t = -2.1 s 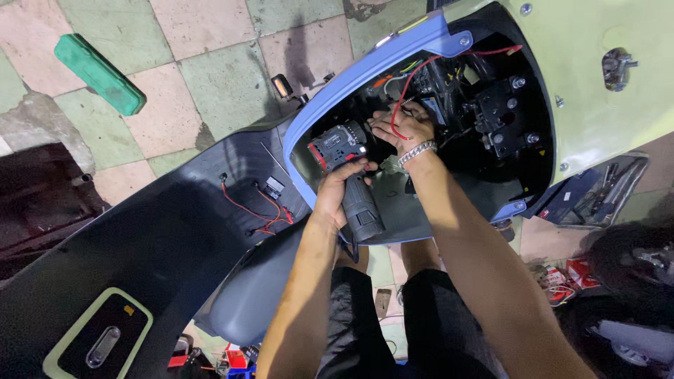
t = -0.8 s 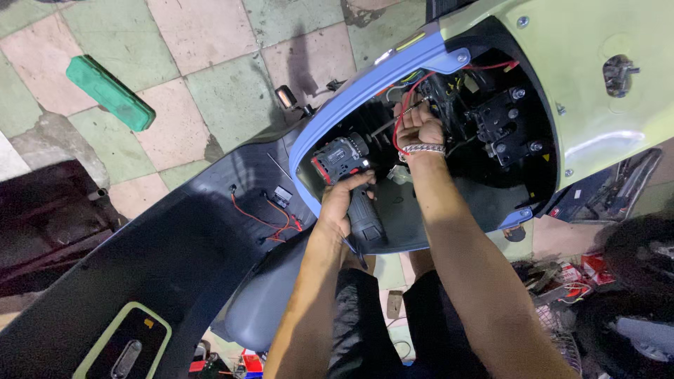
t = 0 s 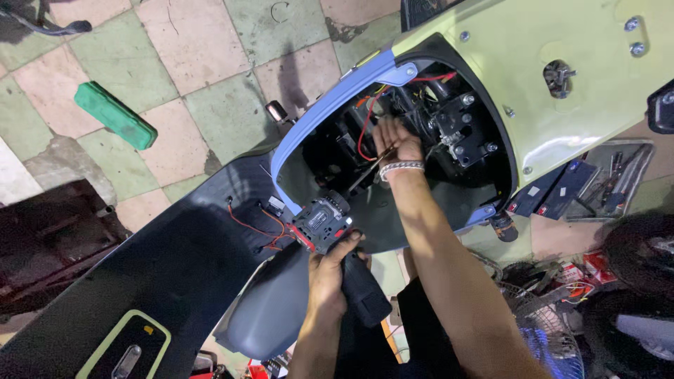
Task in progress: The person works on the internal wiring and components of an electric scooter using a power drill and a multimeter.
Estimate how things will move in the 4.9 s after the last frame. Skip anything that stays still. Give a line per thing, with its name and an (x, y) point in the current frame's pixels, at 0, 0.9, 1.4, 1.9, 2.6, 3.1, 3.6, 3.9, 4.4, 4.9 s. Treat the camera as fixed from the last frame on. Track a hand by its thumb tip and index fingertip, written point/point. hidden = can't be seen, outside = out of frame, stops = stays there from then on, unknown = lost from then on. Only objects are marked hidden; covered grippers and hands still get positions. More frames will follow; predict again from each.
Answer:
grey and red cordless drill: (332, 240) (324, 250) (328, 223) (330, 189) (329, 183) (326, 177) (326, 178) (327, 180) (323, 233) (260, 323)
left hand: (354, 238)/(352, 232) (346, 245)/(343, 238) (346, 224)/(344, 215) (354, 189)/(354, 181) (355, 193)/(352, 179) (346, 178)/(358, 178) (352, 184)/(351, 181) (353, 183)/(354, 178) (344, 240)/(353, 235) (288, 334)/(282, 324)
right hand: (404, 126)/(395, 116) (385, 163)/(370, 161) (395, 129)/(383, 125) (396, 118)/(399, 111) (396, 116)/(397, 108) (395, 117)/(396, 113) (403, 115)/(398, 111) (399, 118)/(392, 112) (384, 165)/(379, 162) (275, 297)/(277, 281)

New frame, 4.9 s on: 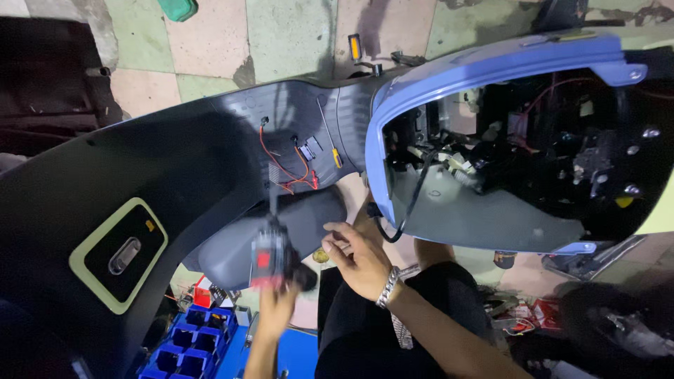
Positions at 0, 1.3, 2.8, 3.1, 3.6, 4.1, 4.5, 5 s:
grey and red cordless drill: (274, 258) hidden (316, 180) stops
left hand: (297, 278)/(293, 266) (441, 201)/(442, 190) (546, 304)/(548, 296) outside outside outside outside outside
right hand: (327, 243)/(327, 227) (473, 249)/(473, 245) (453, 287)/(455, 272) (486, 304)/(484, 296) outside/(515, 378) outside (499, 334)/(494, 309) outside/(437, 372)

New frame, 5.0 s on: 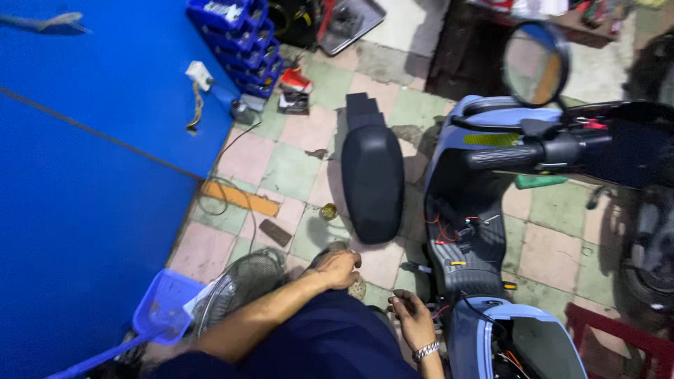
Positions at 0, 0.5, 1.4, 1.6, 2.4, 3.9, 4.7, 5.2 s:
left hand: (354, 278)/(356, 268) (336, 238)/(335, 230) (297, 6)/(298, 3) outside outside outside outside outside
right hand: (398, 302)/(398, 296) (373, 239)/(374, 234) (344, 44)/(348, 49) (356, 2)/(358, 8) outside outside outside outside

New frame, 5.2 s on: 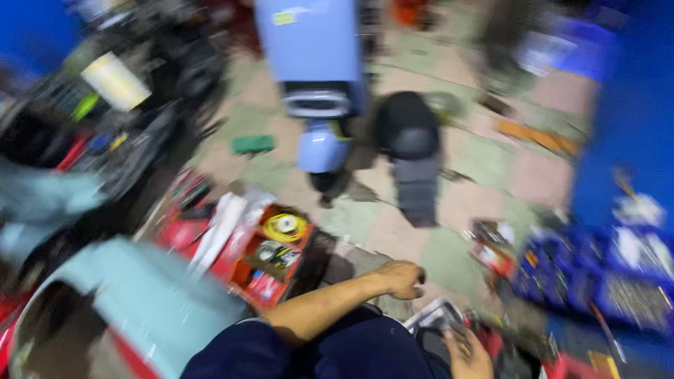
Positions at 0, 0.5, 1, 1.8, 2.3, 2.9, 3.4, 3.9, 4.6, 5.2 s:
metal T-handle socket wrench: hidden hidden (120, 156) (120, 156) (120, 156) (120, 151) (95, 152) (123, 129) (203, 109) (348, 153)
left hand: (420, 295)/(421, 282) (386, 234)/(379, 227) (342, 188)/(333, 193) (214, 124)/(215, 129) (145, 172)/(148, 173) (136, 171)/(138, 175) (114, 177)/(117, 178) (115, 155)/(119, 159) (173, 83)/(189, 80) (316, 134)/(324, 131)
right hand: (447, 334)/(452, 323) (426, 217)/(425, 210) (353, 151)/(350, 148) (201, 98)/(203, 99) (132, 126)/(131, 128) (112, 161)/(122, 158) (125, 158)/(132, 157) (137, 147)/(134, 144) (235, 130)/(227, 128) (346, 169)/(343, 167)

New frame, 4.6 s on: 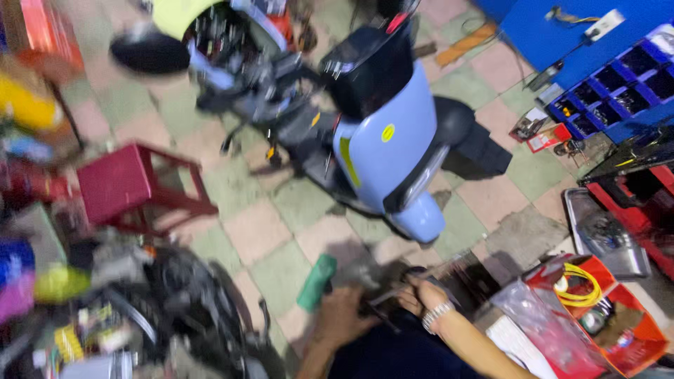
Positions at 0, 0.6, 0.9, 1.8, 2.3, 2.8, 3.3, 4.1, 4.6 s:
metal T-handle socket wrench: (392, 294) (525, 169) (604, 104) outside outside outside (248, 69) (239, 68) (244, 70)
left hand: (373, 312)/(364, 289) (530, 181)/(512, 174) (622, 117)/(597, 117) outside outside outside (247, 58)/(255, 63) (240, 65)/(247, 73) (245, 77)/(257, 75)
right hand: (405, 273)/(395, 281) (511, 183)/(504, 185) (586, 124)/(575, 128) outside outside outside (234, 73)/(239, 75) (228, 67)/(233, 73) (230, 69)/(234, 74)

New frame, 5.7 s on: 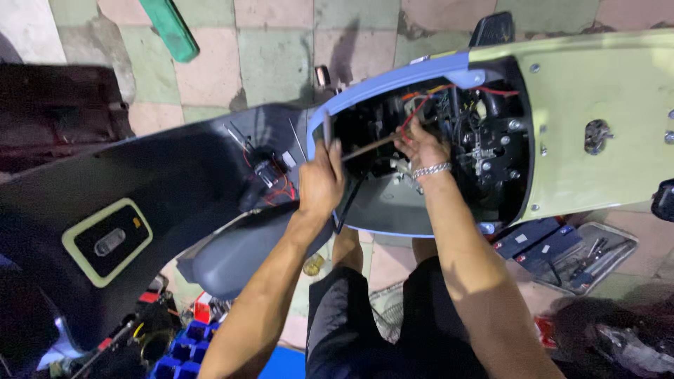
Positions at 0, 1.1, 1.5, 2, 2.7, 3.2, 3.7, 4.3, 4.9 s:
grey and red cordless drill: (262, 178) (262, 178) (267, 178) (237, 219) (362, 160) (363, 158) (366, 156) (358, 154) (358, 153)
metal T-handle socket wrench: (374, 146) (309, 156) (305, 141) stops
left hand: (341, 151)/(334, 153) (297, 212)/(293, 213) (265, 195)/(245, 175) (245, 248)/(228, 221) (375, 174)/(377, 166) (375, 170)/(379, 164) (379, 171)/(380, 163) (372, 168)/(374, 158) (371, 166)/(369, 158)
right hand: (415, 121)/(412, 123) (304, 192)/(315, 178) (312, 173)/(316, 159) (258, 176)/(256, 176) (416, 122)/(409, 121) (415, 120)/(411, 119) (417, 121)/(413, 119) (439, 119)/(432, 116) (455, 118)/(445, 111)

